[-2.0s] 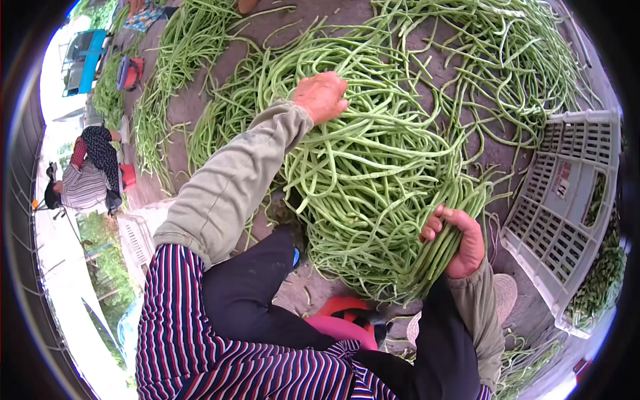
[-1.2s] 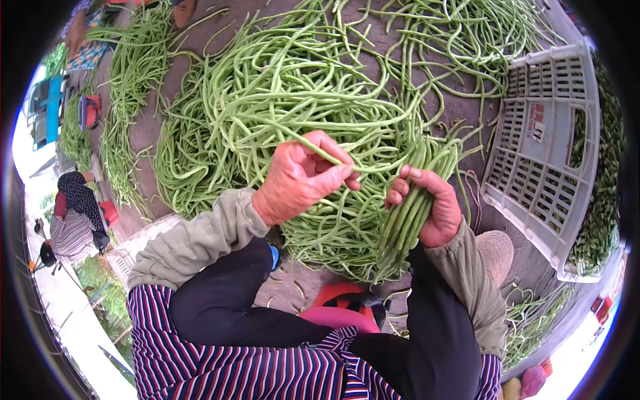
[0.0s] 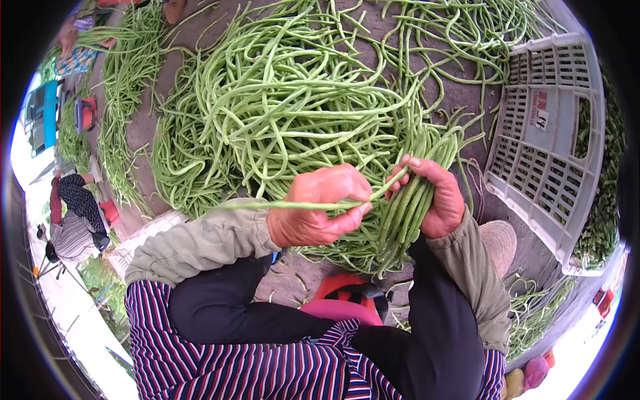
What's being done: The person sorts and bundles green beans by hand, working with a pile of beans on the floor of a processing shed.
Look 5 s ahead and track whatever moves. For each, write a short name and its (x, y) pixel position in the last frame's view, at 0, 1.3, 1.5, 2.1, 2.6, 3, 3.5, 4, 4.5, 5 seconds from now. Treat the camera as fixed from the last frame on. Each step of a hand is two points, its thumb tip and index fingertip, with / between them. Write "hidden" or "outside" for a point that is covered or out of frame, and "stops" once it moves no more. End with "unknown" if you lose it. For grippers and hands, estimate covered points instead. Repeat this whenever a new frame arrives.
bundle of long green beans: (416, 195) (424, 195) (425, 193) (429, 196) (440, 198) (444, 196) (443, 190) (424, 192) stops
pair of long green beans: hidden hidden hidden hidden hidden (338, 20) (240, 77) (152, 241) (200, 286) (251, 221)
left hand: (365, 204)/(368, 201) (336, 91)/(330, 88) (331, 100)/(333, 96) (329, 40)/(321, 44) (336, 43)/(323, 41) (351, 24)/(348, 30) (50, 140)/(64, 110) unknown
right hand: (415, 160)/(403, 162) (421, 166)/(414, 166) (421, 165)/(412, 167) (427, 169)/(417, 168) (437, 171)/(429, 172) (441, 170)/(432, 171) (439, 164)/(430, 165) (424, 161)/(414, 163) (420, 160)/(410, 161) (424, 159)/(415, 159)

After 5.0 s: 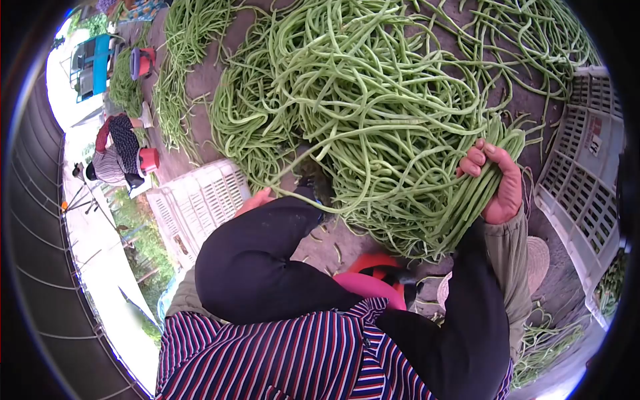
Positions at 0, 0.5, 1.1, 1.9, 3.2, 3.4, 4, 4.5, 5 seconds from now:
bundle of long green beans: (484, 180) (481, 181) (472, 182) (465, 178) (478, 181) (475, 182) (475, 182) (468, 184) (472, 179)
long green bean: hidden (374, 142) (456, 169) (461, 180) hidden hidden hidden hidden hidden
long green bean: hidden hidden hidden hidden (210, 175) (248, 176) hidden hidden hidden
long green bean: hidden hidden hidden hidden hidden hidden (325, 146) (410, 154) (457, 180)
left hand: (266, 191)/(270, 197) (373, 148)/(374, 138) (445, 185)/(442, 182) (462, 182)/(457, 185) (63, 99)/(58, 102) (196, 133)/(206, 131) (328, 154)/(325, 148) (401, 180)/(402, 186) (453, 200)/(440, 208)
right hand: (491, 147)/(482, 145) (485, 148)/(478, 149) (470, 149)/(462, 153) (472, 145)/(458, 149) (476, 153)/(468, 147) (474, 153)/(464, 148) (474, 151)/(466, 148) (455, 159)/(448, 151) (462, 160)/(459, 149)

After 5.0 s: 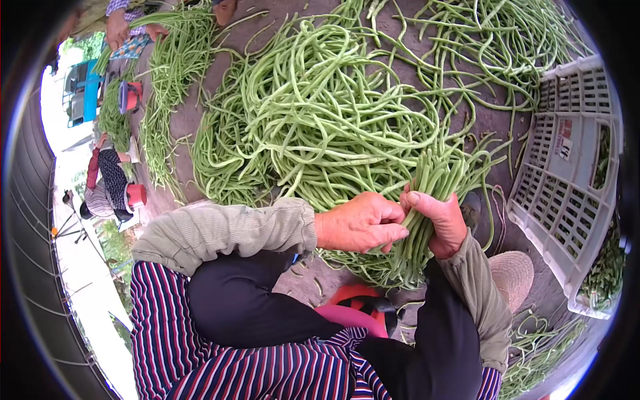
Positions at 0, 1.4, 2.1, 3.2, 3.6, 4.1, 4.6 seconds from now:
bundle of long green beans: (423, 212) (438, 210) (453, 202) (452, 206) (457, 202) (452, 203) (449, 203)
long green bean: hidden (416, 212) (381, 213) (342, 195) (379, 215) hidden hidden
long green bean: hidden hidden hidden (242, 157) (162, 126) (326, 147) (338, 165)
left hand: (404, 234)/(393, 243) (369, 227)/(379, 219) (329, 221)/(332, 215) (243, 197)/(247, 185) (159, 116)/(175, 124) (278, 146)/(295, 149) (308, 176)/(309, 167)
right hand: (411, 196)/(410, 185) (443, 180)/(437, 179) (463, 177)/(455, 174) (462, 176)/(457, 174) (468, 172)/(463, 171) (460, 173)/(454, 174) (457, 174)/(451, 173)

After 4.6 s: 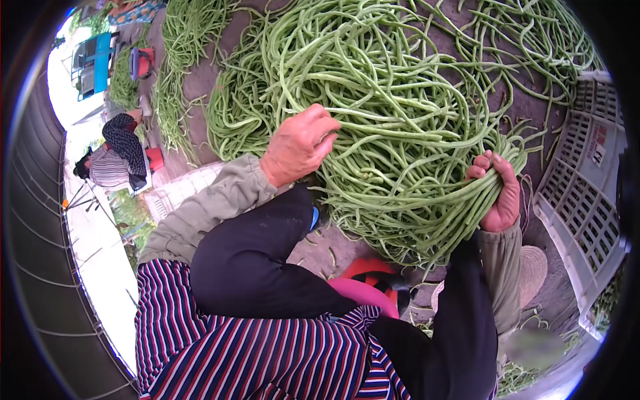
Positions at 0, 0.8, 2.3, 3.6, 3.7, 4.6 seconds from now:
long green bean: (370, 130) (443, 163) hidden hidden hidden hidden
long green bean: hidden hidden hidden (378, 148) (378, 152) (463, 171)
left hand: (336, 139)/(337, 130) (411, 185)/(405, 186) (382, 115)/(396, 106) (332, 162)/(338, 148) (330, 157)/(335, 144) (449, 186)/(444, 180)
right hand: (498, 156)/(491, 155) (493, 158)/(473, 150) (497, 157)/(491, 155) stops

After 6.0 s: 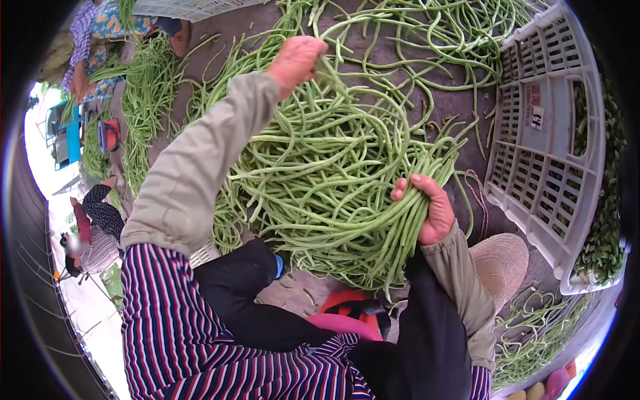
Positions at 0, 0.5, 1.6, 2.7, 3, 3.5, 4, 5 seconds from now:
long green bean: (333, 75) (260, 166) hidden hidden hidden hidden hidden hidden
long green bean: hidden hidden (271, 102) (363, 147) (385, 207) (382, 211) (384, 214) hidden
left hand: (326, 47)/(324, 55) (224, 211)/(223, 221) (274, 82)/(272, 82) (359, 151)/(361, 153) (366, 206)/(379, 177) (365, 216)/(385, 177) (364, 223)/(384, 185) (351, 215)/(385, 201)
right hand: (419, 177)/(414, 181) (414, 174)/(410, 177) (415, 174)/(411, 177) (416, 171)/(407, 170) (416, 171)/(404, 169) (412, 176)/(397, 168) (409, 179)/(391, 168) (408, 179)/(394, 172)

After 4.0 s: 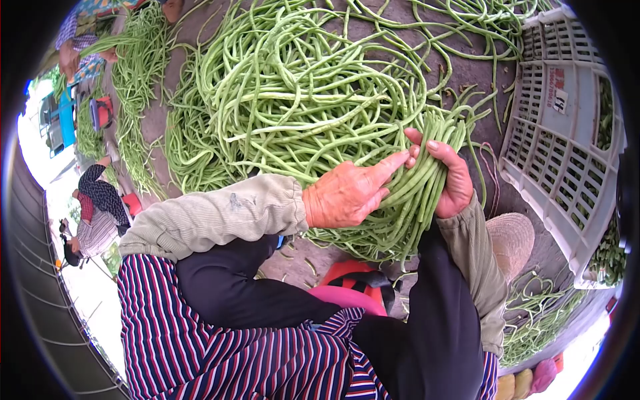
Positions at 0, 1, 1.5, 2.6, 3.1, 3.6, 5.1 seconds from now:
bundle of long green beans: (431, 167) (428, 173) (428, 185) (444, 183) (443, 179) stops
long green bean: hidden hidden hidden (413, 103) (343, 28) (88, 24) (346, 170)
left hand: (380, 191)/(405, 150) (366, 182)/(406, 168) (371, 191)/(401, 183) (387, 105)/(389, 103) outside unknown
right hand: (430, 146)/(409, 132) (430, 146)/(413, 137) (420, 166)/(411, 151) (450, 161)/(436, 149) (449, 155)/(435, 145) (446, 151)/(434, 141) (450, 149)/(435, 148)

